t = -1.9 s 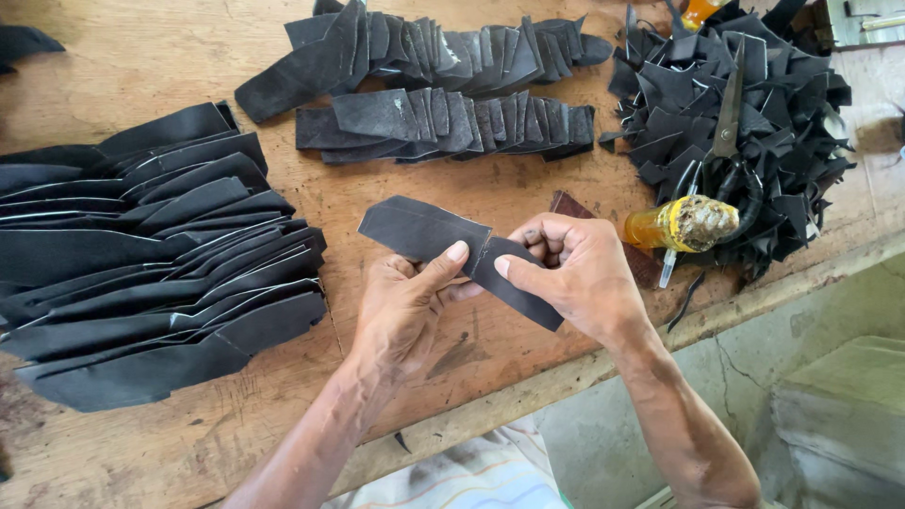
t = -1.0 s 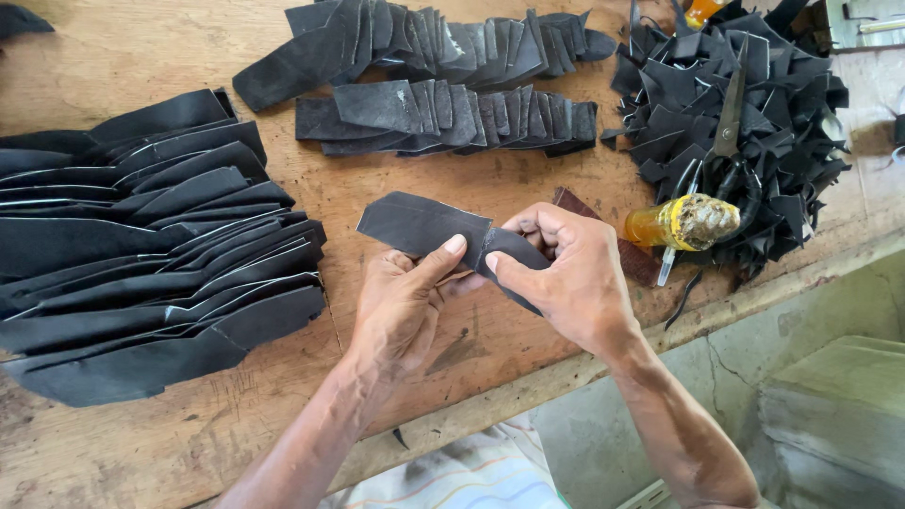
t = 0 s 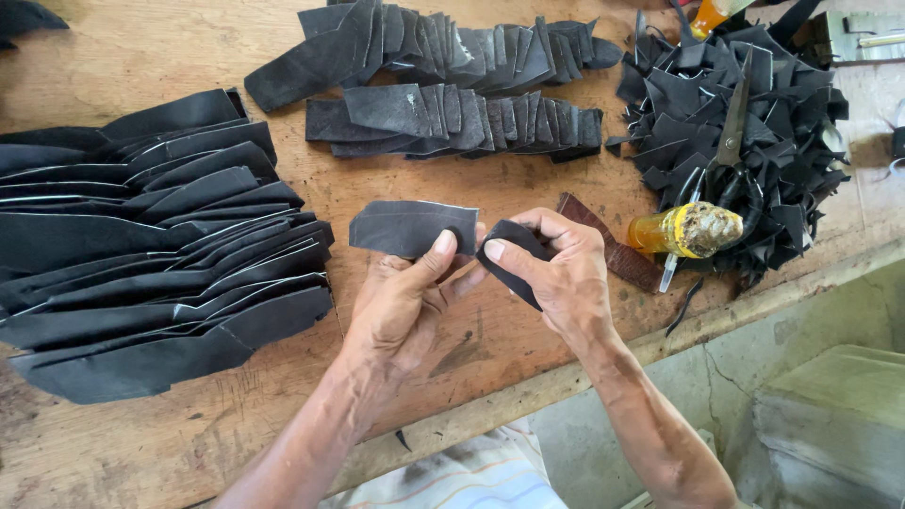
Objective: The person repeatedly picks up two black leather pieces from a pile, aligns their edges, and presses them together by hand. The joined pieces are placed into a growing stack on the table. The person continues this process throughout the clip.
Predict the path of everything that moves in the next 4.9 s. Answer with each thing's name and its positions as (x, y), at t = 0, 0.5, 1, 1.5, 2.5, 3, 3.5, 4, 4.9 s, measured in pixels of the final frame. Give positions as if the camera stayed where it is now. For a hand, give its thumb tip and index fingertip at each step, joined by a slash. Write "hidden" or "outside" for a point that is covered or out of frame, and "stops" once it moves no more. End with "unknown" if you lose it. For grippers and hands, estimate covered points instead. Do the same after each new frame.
left hand: (448, 241)/(457, 226) (475, 259)/(473, 237) (473, 263)/(469, 248) (471, 263)/(453, 232) (466, 258)/(454, 238) (463, 254)/(455, 239) (461, 253)/(451, 245) (459, 253)/(450, 240) (449, 244)/(455, 246)
right hand: (491, 246)/(495, 233) (496, 268)/(497, 249) (494, 269)/(492, 254) (493, 263)/(494, 251) (495, 264)/(493, 247) (494, 257)/(489, 242) stops

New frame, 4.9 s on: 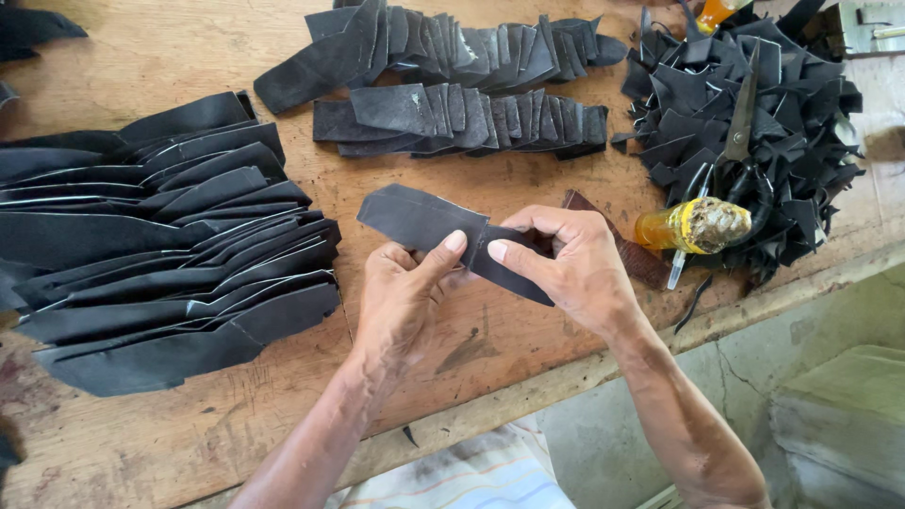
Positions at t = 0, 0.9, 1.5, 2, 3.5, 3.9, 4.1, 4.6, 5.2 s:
long black leather piece: (421, 222) (429, 233) (432, 227) (435, 230) (420, 211) (428, 217) (426, 222) (447, 228) (499, 202)
short black leather piece: (515, 263) (520, 273) (520, 274) (525, 276) (501, 282) (507, 290) (501, 304) (503, 308) (511, 313)
left hand: (454, 240)/(460, 242) (472, 260)/(472, 246) (471, 258)/(473, 244) (478, 261)/(471, 221) (431, 223)/(444, 218) (450, 237)/(457, 226) (471, 259)/(462, 234) (489, 277)/(478, 239) (491, 302)/(492, 249)
right hand: (496, 250)/(491, 242) (497, 267)/(495, 257) (495, 272)/(494, 262) (494, 267)/(490, 259) (581, 232)/(522, 243) (528, 256)/(510, 248) (499, 264)/(492, 253) (498, 267)/(498, 249) (524, 256)/(530, 238)

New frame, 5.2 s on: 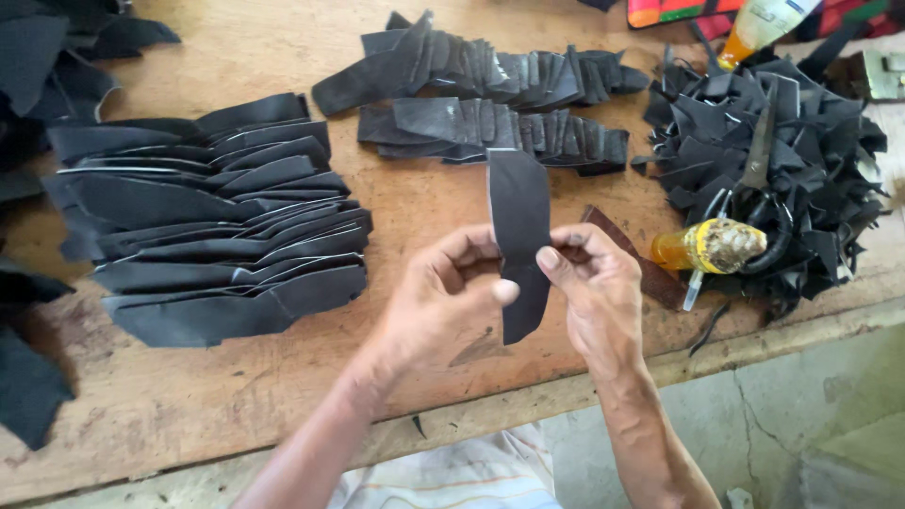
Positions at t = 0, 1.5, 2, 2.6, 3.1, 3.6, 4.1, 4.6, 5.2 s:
long black leather piece: (519, 202) (169, 340) stops
short black leather piece: (523, 300) (285, 306) stops
long angled black leather piece: (359, 83) (359, 83) (344, 47) outside (452, 188) (483, 259) (485, 196) (455, 201) (453, 202)
short pointed black leather piece: (407, 54) (407, 54) (407, 54) (447, 91) (484, 127) (579, 215) (550, 242) (557, 245) (549, 231)
left hand: (505, 295)/(510, 246) (380, 171)/(373, 128) (422, 81)/(399, 49) outside (461, 200)/(463, 138) (488, 264)/(507, 231) (506, 256)/(516, 214) (496, 250)/(494, 223) (498, 255)/(498, 241)
right hand: (540, 258)/(547, 243) (453, 154)/(455, 120) (440, 100)/(440, 30) (437, 102)/(432, 52) (498, 153)/(507, 138) (563, 212)/(571, 200) (540, 238)/(557, 226) (555, 248)/(559, 223) (560, 244)/(559, 212)

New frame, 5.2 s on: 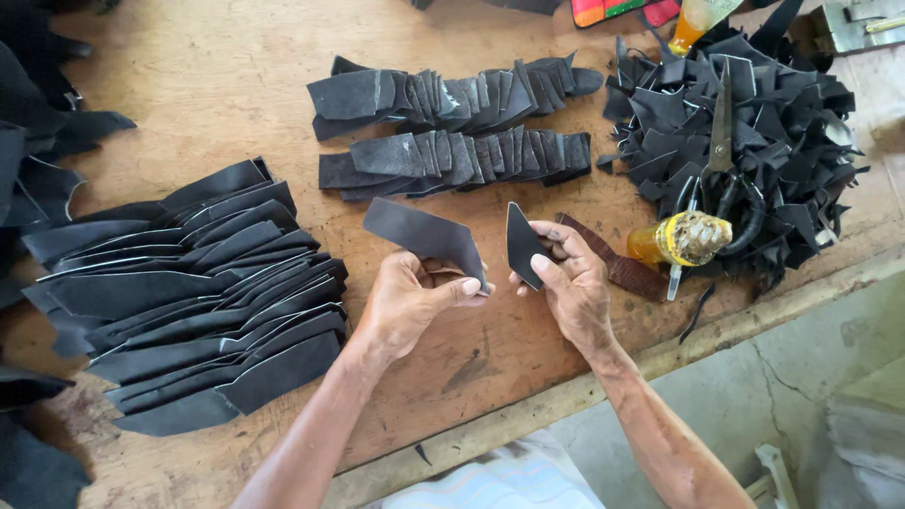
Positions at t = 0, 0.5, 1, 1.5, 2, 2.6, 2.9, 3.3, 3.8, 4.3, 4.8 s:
long angled black leather piece: (426, 236) (425, 234) (422, 231) (414, 232) (412, 229) (408, 228) stops
short pointed black leather piece: (525, 246) (525, 246) (521, 259) (518, 250) (506, 248) (504, 247) (502, 246) (501, 248) (509, 241) (501, 248) (500, 249)
left hand: (475, 282)/(474, 267) (474, 276)/(476, 267) (476, 283)/(476, 260) (472, 280)/(472, 260) (475, 280)/(468, 254) (476, 281)/(468, 249) stops
right hand: (536, 258)/(532, 226) (524, 259)/(527, 228) (525, 271)/(526, 243) (518, 272)/(517, 236) (503, 269)/(502, 232) (499, 269)/(499, 232) (498, 269)/(497, 234) (498, 269)/(500, 234) (501, 261)/(504, 225) (493, 264)/(501, 220) (494, 264)/(500, 222)

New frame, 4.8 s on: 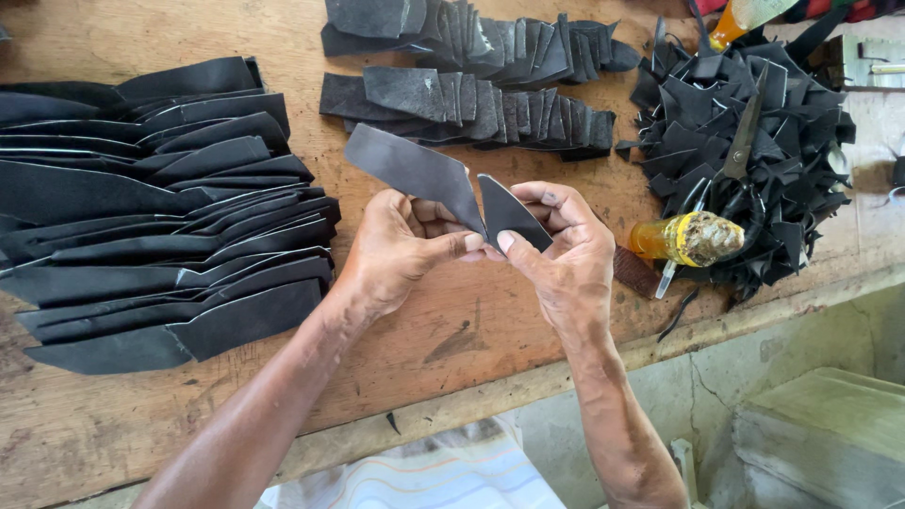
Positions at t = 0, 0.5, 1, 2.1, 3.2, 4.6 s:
long angled black leather piece: (416, 168) (421, 163) (447, 156) (455, 147) (462, 150) (452, 143)
left hand: (479, 241)/(472, 205) (481, 238)/(479, 219) (478, 230)/(484, 180) (478, 232)/(479, 179) (436, 171)/(468, 175) (469, 222)/(456, 154)
right hand: (504, 232)/(517, 189) (503, 232)/(508, 203) (505, 236)/(512, 211) (503, 239)/(504, 222) (500, 238)/(501, 221) (503, 222)/(500, 217)

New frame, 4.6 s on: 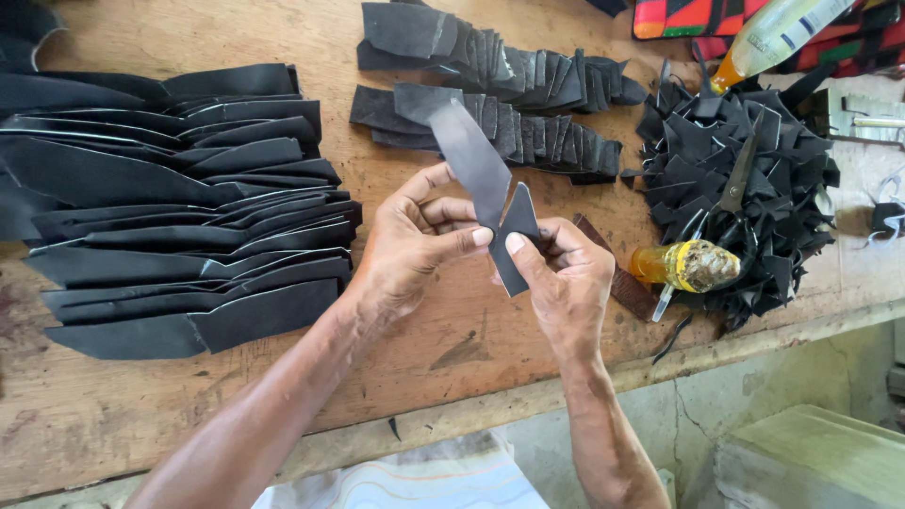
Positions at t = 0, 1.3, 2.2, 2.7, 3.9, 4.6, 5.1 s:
long angled black leather piece: (472, 160) (468, 172) (457, 172) (458, 179) (449, 167) (430, 184) (439, 189)
short pointed black leather piece: (516, 240) (514, 254) (508, 255) (518, 264) (498, 264) (504, 267) (506, 277)
left hand: (484, 236)/(474, 171) (485, 237)/(484, 208) (481, 234)/(477, 196) (489, 247)/(489, 216) (480, 223)/(475, 186) (475, 225)/(471, 209) (481, 225)/(473, 214)

